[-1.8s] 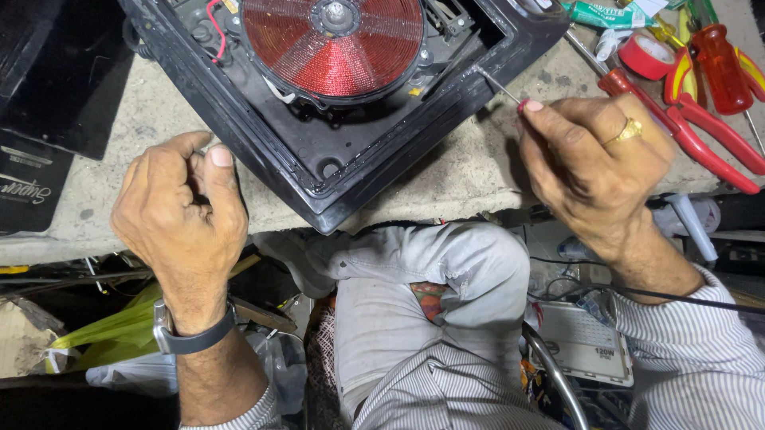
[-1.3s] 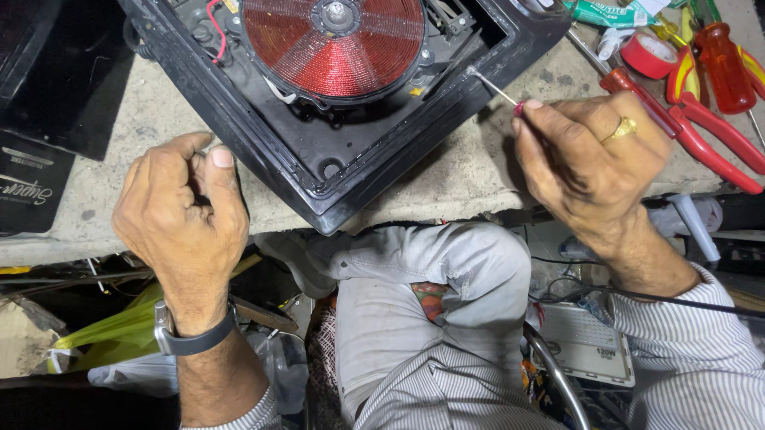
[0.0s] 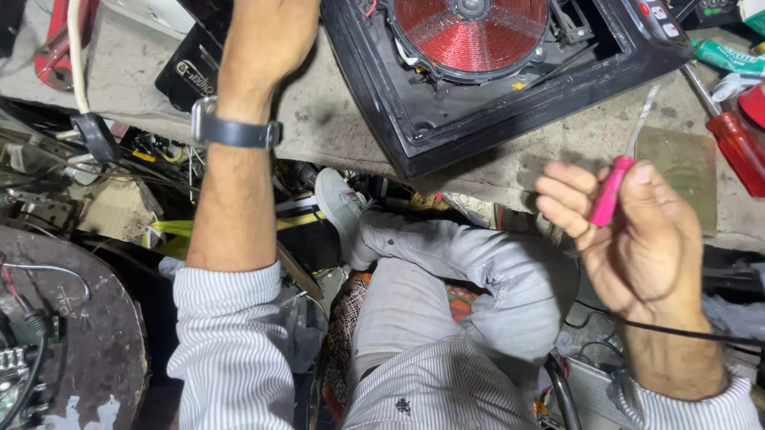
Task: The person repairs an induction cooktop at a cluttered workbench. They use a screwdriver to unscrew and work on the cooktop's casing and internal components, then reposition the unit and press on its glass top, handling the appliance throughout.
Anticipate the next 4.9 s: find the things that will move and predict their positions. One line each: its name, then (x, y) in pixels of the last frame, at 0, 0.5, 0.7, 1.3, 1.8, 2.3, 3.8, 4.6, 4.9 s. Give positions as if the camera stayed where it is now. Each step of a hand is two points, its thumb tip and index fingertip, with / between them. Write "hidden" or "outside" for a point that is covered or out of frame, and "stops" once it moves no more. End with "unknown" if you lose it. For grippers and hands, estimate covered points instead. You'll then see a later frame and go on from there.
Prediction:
open black induction cooktop: (467, 38) (475, 38) (481, 72) (481, 52) (488, 40) (488, 40) (488, 40) (488, 40) (493, 34)
small pink-handled screwdriver: (624, 162) (615, 153) (662, 180) (713, 68) (729, 155) (741, 219) (716, 225) outside (687, 159)
right hand: (650, 168)/(602, 180) (639, 166)/(597, 157) (691, 191)/(642, 184) outside/(712, 53) outside (741, 229)/(757, 219) (717, 246)/(725, 220) outside (691, 174)/(715, 157)

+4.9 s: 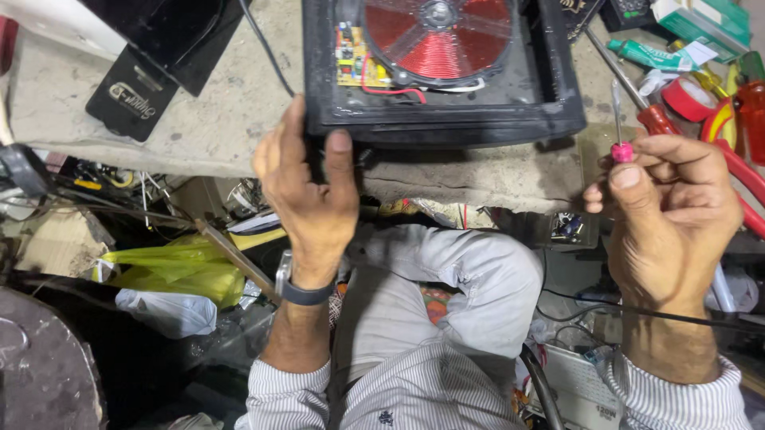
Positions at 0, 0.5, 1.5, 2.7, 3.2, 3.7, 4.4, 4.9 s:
open black induction cooktop: (436, 42) (458, 50) stops
small pink-handled screwdriver: (622, 150) (481, 133) (489, 137) (495, 139) (503, 140) (513, 137) (442, 167) (505, 166)
left hand: (341, 131)/(292, 91) (334, 144)/(298, 103) (326, 142)/(313, 121) stops
right hand: (626, 165)/(646, 147) (486, 144)/(496, 123) (497, 145)/(506, 130) (505, 148)/(513, 139) (512, 145)/(521, 137) (517, 158)/(522, 145) (445, 179)/(452, 168) (509, 174)/(517, 170)

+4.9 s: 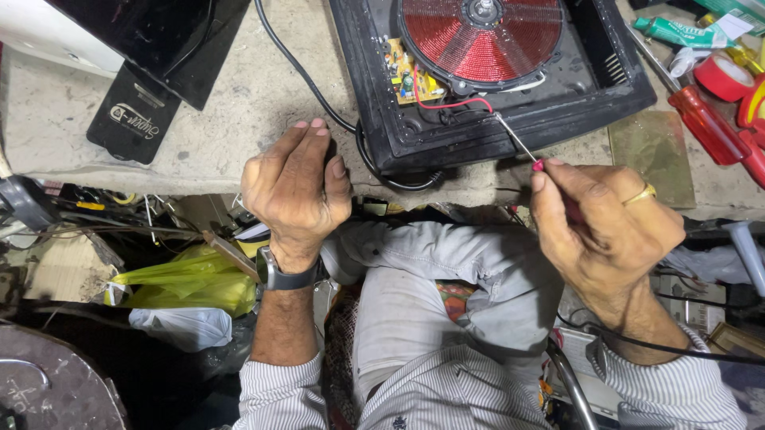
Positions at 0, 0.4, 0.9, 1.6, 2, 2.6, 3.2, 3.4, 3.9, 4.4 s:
small pink-handled screwdriver: (538, 165) (572, 157) outside (697, 175) (691, 181) (696, 194) (734, 260) (712, 254) (746, 191) (747, 197)
square brass-coloured metal plate: (653, 155) (653, 155) (653, 155) (653, 155) (653, 155) (662, 158) (672, 199) (686, 198) (685, 174) (697, 167)
left hand: (338, 152)/(323, 130) (332, 151)/(322, 131) (360, 204)/(349, 182) (605, 212)/(610, 196) (614, 208)/(620, 192) (612, 211)/(622, 192) (652, 281)/(677, 264) (638, 244)/(652, 206) (607, 220)/(627, 200) (633, 226)/(652, 113)
right hand: (542, 173)/(553, 169) (585, 161)/(588, 160) (763, 207)/outside (692, 186)/(712, 171) (690, 197)/(703, 172) (700, 206)/(699, 193) (742, 267)/(735, 255) (723, 268)/(710, 256) (760, 203)/(744, 198) (750, 208)/(745, 205)

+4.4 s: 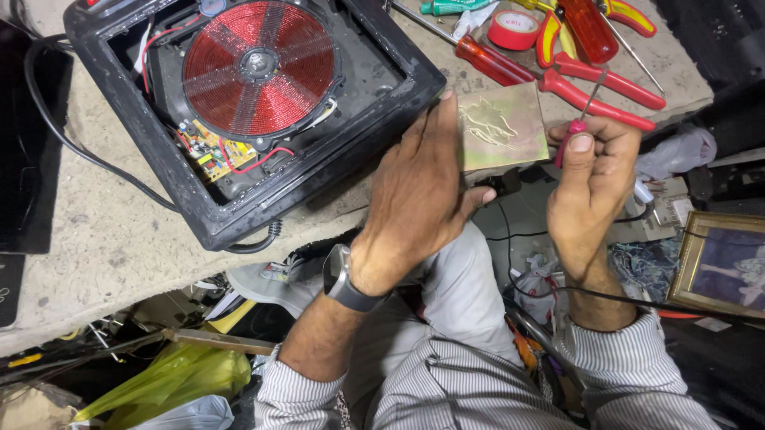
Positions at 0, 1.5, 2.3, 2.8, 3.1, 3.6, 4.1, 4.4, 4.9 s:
small pink-handled screwdriver: (577, 125) (543, 193) (557, 187) (477, 108) (377, 130) (384, 120) (398, 111) (404, 108) (412, 104)
square brass-coloured metal plate: (502, 127) (482, 167) (466, 165) (446, 107) stops
left hand: (488, 193)/(443, 95) (502, 221)/(405, 135) (485, 208)/(402, 131) (479, 210)/(436, 145) (406, 281)/(397, 261) (390, 298)/(378, 281) (386, 291)/(370, 280) stops
right hand: (581, 136)/(581, 132) (546, 203)/(553, 191) (567, 193)/(563, 180) (477, 121)/(487, 100) (391, 137)/(389, 118) (396, 123)/(393, 110) (405, 114)/(407, 102) (409, 113)/(410, 98) (421, 111)/(421, 100)

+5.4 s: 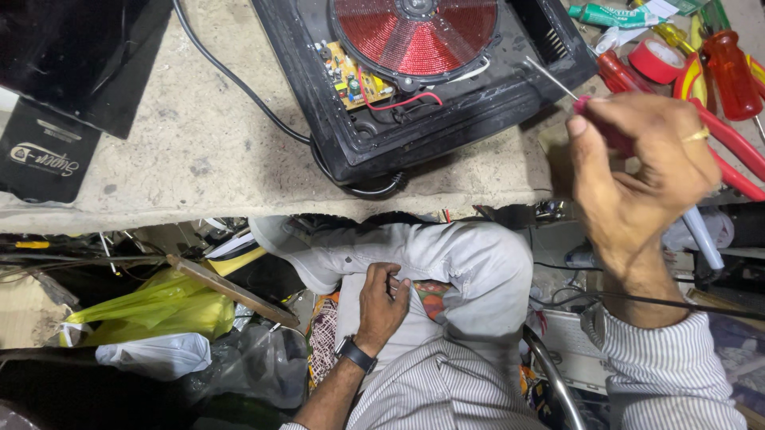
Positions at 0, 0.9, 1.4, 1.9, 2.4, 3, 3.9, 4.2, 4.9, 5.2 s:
small pink-handled screwdriver: (581, 105) (541, 132) (542, 129) (564, 122) (570, 117) (726, 115) (633, 184) (619, 192) (651, 173) (598, 125)
square brass-coloured metal plate: (610, 116) (610, 116) (610, 116) (610, 116) (610, 116) (610, 116) (629, 144) (621, 146) (617, 145) (571, 144)
left hand: (408, 280)/(399, 264) (407, 281)/(399, 266) (407, 281)/(398, 267) (407, 281)/(398, 266) (406, 280)/(399, 267) (490, 257)/(483, 238) (586, 212)/(550, 120) (588, 219)/(542, 124) (567, 215)/(542, 140) (514, 206)/(533, 168)
right hand: (577, 131)/(588, 109) (549, 142)/(561, 132) (543, 139)/(557, 133) (565, 133)/(577, 124) (574, 135)/(581, 125) (693, 148)/(727, 135) (629, 196)/(648, 177) (615, 209)/(631, 188) (649, 181)/(657, 164) (598, 135)/(617, 118)

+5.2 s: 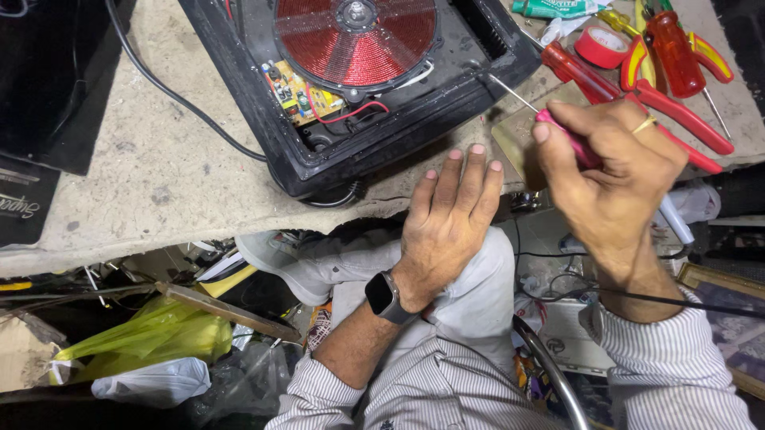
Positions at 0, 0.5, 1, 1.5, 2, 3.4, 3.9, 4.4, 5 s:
small pink-handled screwdriver: (543, 116) (518, 104) (530, 99) (519, 109) (552, 102) (648, 179) (570, 217) (551, 220) (560, 213)
square brass-coloured metal plate: (524, 137) (524, 137) (524, 137) (524, 137) (524, 137) (551, 161) (543, 160) (536, 160) (544, 158)
left hand: (482, 201)/(494, 163) (487, 198)/(498, 163) (486, 195)/(498, 163) (486, 194)/(496, 164) (485, 192)/(493, 164) (510, 228)/(515, 201) (504, 208)/(523, 197) (500, 218)/(528, 199) (521, 227)/(534, 191)
right hand: (545, 125)/(559, 108) (521, 114)/(530, 100) (531, 120)/(534, 103) (518, 122)/(528, 111) (566, 99)/(568, 103) (644, 187)/(644, 182) (566, 228)/(580, 220) (551, 232)/(561, 219) (564, 224)/(570, 208)

